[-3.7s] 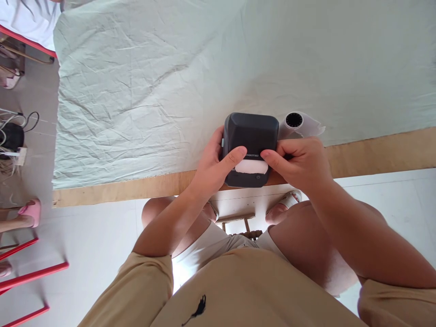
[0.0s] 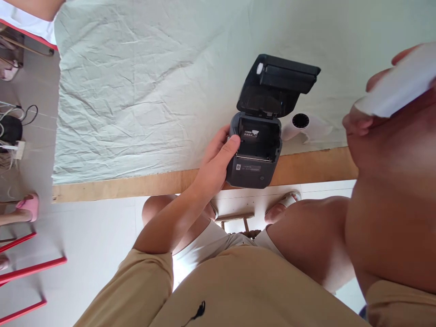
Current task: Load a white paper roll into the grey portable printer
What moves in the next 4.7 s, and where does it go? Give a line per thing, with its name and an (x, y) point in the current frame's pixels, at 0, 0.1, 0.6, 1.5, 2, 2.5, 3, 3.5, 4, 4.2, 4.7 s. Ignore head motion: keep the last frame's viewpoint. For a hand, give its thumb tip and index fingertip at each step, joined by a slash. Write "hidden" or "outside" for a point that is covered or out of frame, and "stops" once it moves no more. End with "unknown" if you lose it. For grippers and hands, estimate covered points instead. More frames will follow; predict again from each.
grey portable printer: (258, 138) (257, 138) (258, 138) (257, 138) (258, 139) (259, 139) (258, 147) (258, 145) (258, 135) stops
thick white paper roll with narrow core: (399, 85) (399, 82) (339, 102) (344, 99) stops
thin white paper roll with wide black core: (297, 125) (297, 125) (297, 125) (295, 122) (293, 123) (281, 128) (266, 133) (266, 129) (254, 147) (254, 144) (257, 151)
left hand: (241, 125)/(246, 132) (242, 125)/(246, 132) (242, 124)/(247, 133) (242, 124)/(247, 133) (242, 124)/(247, 133) (249, 130)/(247, 127) (250, 130)/(251, 127) (248, 131)/(249, 127) (243, 131)/(249, 134) (256, 146)/(247, 129) (263, 161)/(235, 114)
right hand: (314, 108)/(322, 87) (341, 93)/(344, 80) (318, 119)/(332, 83) (281, 134)/(284, 110) (282, 137)/(281, 110) unknown

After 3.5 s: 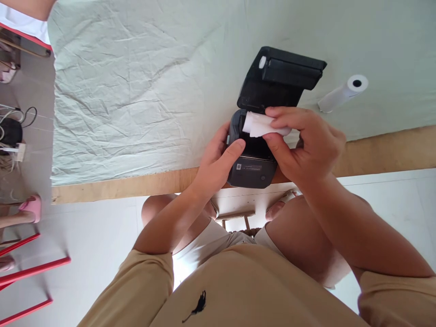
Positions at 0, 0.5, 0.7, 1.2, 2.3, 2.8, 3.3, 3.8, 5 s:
grey portable printer: (257, 142) (257, 132) (257, 130) (255, 133) (254, 147) (254, 144) (250, 142) (255, 136) (257, 134)
thin white paper roll with wide black core: (264, 125) (253, 144) (252, 141) (256, 148) (255, 163) (254, 163) (249, 159) (256, 143) (321, 112)
left hand: (245, 128)/(247, 124) (241, 128)/(247, 131) (254, 143)/(245, 126) (262, 158)/(233, 111) (254, 140)/(242, 122) (246, 132)/(248, 115) (222, 114)/(237, 134) (241, 122)/(245, 131) (239, 126)/(237, 119)
right hand: (263, 132)/(258, 128) (254, 154)/(250, 157) (254, 161)/(251, 160) (294, 146)/(305, 111) (255, 145)/(255, 114) (254, 146)/(258, 114) (255, 150)/(261, 111) (292, 130)/(305, 128) (283, 116)/(295, 113)

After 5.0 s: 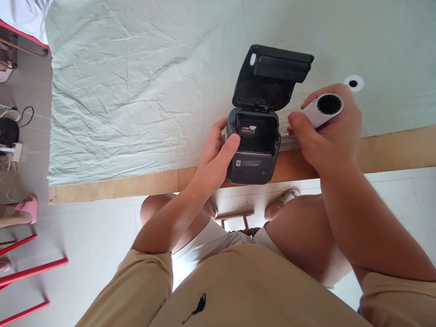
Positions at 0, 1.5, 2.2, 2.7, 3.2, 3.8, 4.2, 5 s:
grey portable printer: (255, 134) (257, 134) (259, 129) (252, 145) (252, 141) (250, 141) (255, 135) (254, 131)
thick white paper roll with narrow core: (352, 85) (303, 123) (257, 146) (254, 164) (253, 162) (245, 162) (256, 141) (389, 93)
thin white paper roll with wide black core: (318, 112) (292, 112) stops
left hand: (237, 126)/(235, 119) (245, 129)/(236, 119) (260, 154)/(238, 117) (253, 145)/(240, 122) (224, 119)/(238, 118) (227, 113)/(225, 144) (239, 123)/(246, 134) (237, 122)/(239, 124)
right hand: (280, 116)/(292, 113) (278, 137)/(304, 104) (290, 139)/(292, 119) (256, 142)/(292, 159) (254, 144)/(286, 155) (253, 154)/(271, 144) (291, 132)/(297, 141) (300, 127)/(327, 48)

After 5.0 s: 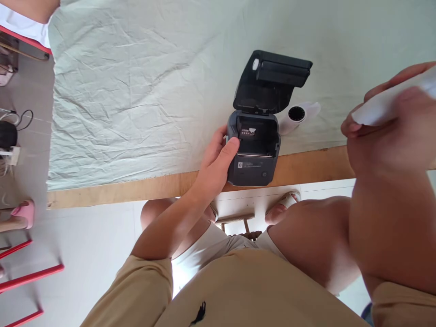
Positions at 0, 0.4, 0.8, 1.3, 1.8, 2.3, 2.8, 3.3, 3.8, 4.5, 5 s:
grey portable printer: (256, 135) (257, 136) (256, 136) (257, 137) (257, 136) (257, 137) (257, 136) (258, 145) (258, 134) (257, 150) (256, 149)
thick white paper roll with narrow core: (392, 100) (349, 100) stops
thin white paper roll with wide black core: (293, 118) (293, 118) (293, 118) (295, 124) (293, 123) (297, 120) (311, 113) (269, 135) (254, 147) (258, 170) (256, 166)
left hand: (240, 127)/(241, 128) (242, 127)/(243, 132) (239, 129)/(241, 130) (239, 127)/(242, 131) (239, 128)/(241, 128) (239, 129)/(242, 131) (244, 132)/(242, 128) (252, 140)/(242, 125) (260, 150)/(245, 128) (253, 154)/(241, 123) (253, 139)/(248, 128)
right hand: (302, 131)/(328, 55) (305, 121)/(318, 78) (288, 132)/(289, 110) (283, 138)/(291, 120) (283, 135)/(278, 114) (285, 132)/(287, 99) (292, 126)/(319, 88) (271, 138)/(269, 130) (258, 161)/(259, 165) (267, 154)/(266, 115) (260, 151)/(260, 116)

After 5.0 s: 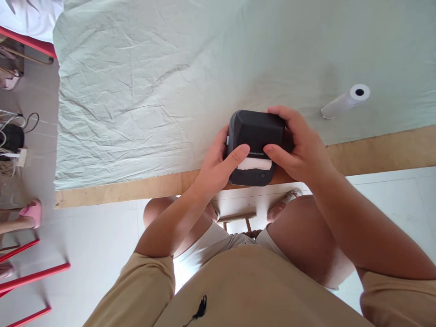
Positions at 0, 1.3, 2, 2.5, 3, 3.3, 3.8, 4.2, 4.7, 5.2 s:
grey portable printer: (255, 147) (254, 132) (255, 133) (257, 135) (256, 135) (257, 136) (258, 135) (254, 140) (255, 136) (254, 148)
thick white paper roll with narrow core: (347, 101) (347, 101) (347, 101) (347, 101) (347, 101) (339, 102) (333, 109) (250, 139) (253, 151) (256, 167)
thin white paper roll with wide black core: (255, 163) (254, 148) (328, 128) (308, 128) (290, 125) stops
left hand: (252, 137)/(248, 127) (230, 121)/(239, 141) (231, 121)/(243, 142) (235, 124)/(243, 141) (234, 129)/(244, 139) (232, 131)/(246, 136) (244, 135)/(245, 133) (239, 138)/(244, 133) (257, 158)/(233, 117) (255, 161)/(235, 120)
right hand: (260, 150)/(260, 115) (289, 125)/(297, 128) (311, 118)/(319, 94) (288, 136)/(298, 116) (321, 111)/(365, 75) (315, 123)/(337, 80) (280, 139)/(302, 105) (267, 133)/(262, 150) (288, 140)/(292, 112) (251, 143)/(269, 149)

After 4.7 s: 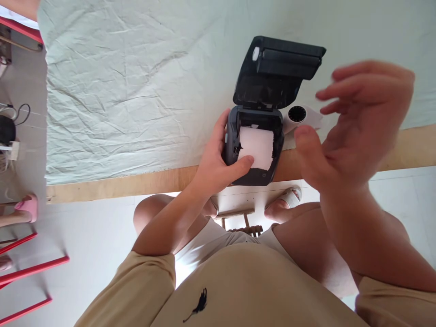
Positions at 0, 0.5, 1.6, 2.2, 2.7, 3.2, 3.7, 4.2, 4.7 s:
grey portable printer: (258, 130) (256, 143) (253, 140) (254, 134) (261, 139) (254, 129) stops
thick white paper roll with narrow core: (256, 146) (259, 164) (253, 162) (264, 135) (265, 152) (381, 87) (374, 90) (368, 92) (368, 92)
thin white paper roll with wide black core: (296, 119) (296, 119) (296, 119) (296, 119) (296, 119) (296, 119) (296, 119) (292, 120) (311, 108)
left hand: (259, 153)/(234, 110) (257, 157)/(236, 113) (217, 113)/(230, 137) (241, 124)/(243, 134) (250, 141)/(251, 132) (237, 122)/(241, 126) (238, 120)/(238, 127) stops
right hand: (295, 134)/(302, 102) (253, 138)/(272, 145) (261, 149)/(288, 152) (301, 122)/(311, 136) (271, 152)/(256, 141) (341, 97)/(347, 77) (310, 110)/(305, 87) (280, 133)/(285, 123) (300, 108)/(295, 104)

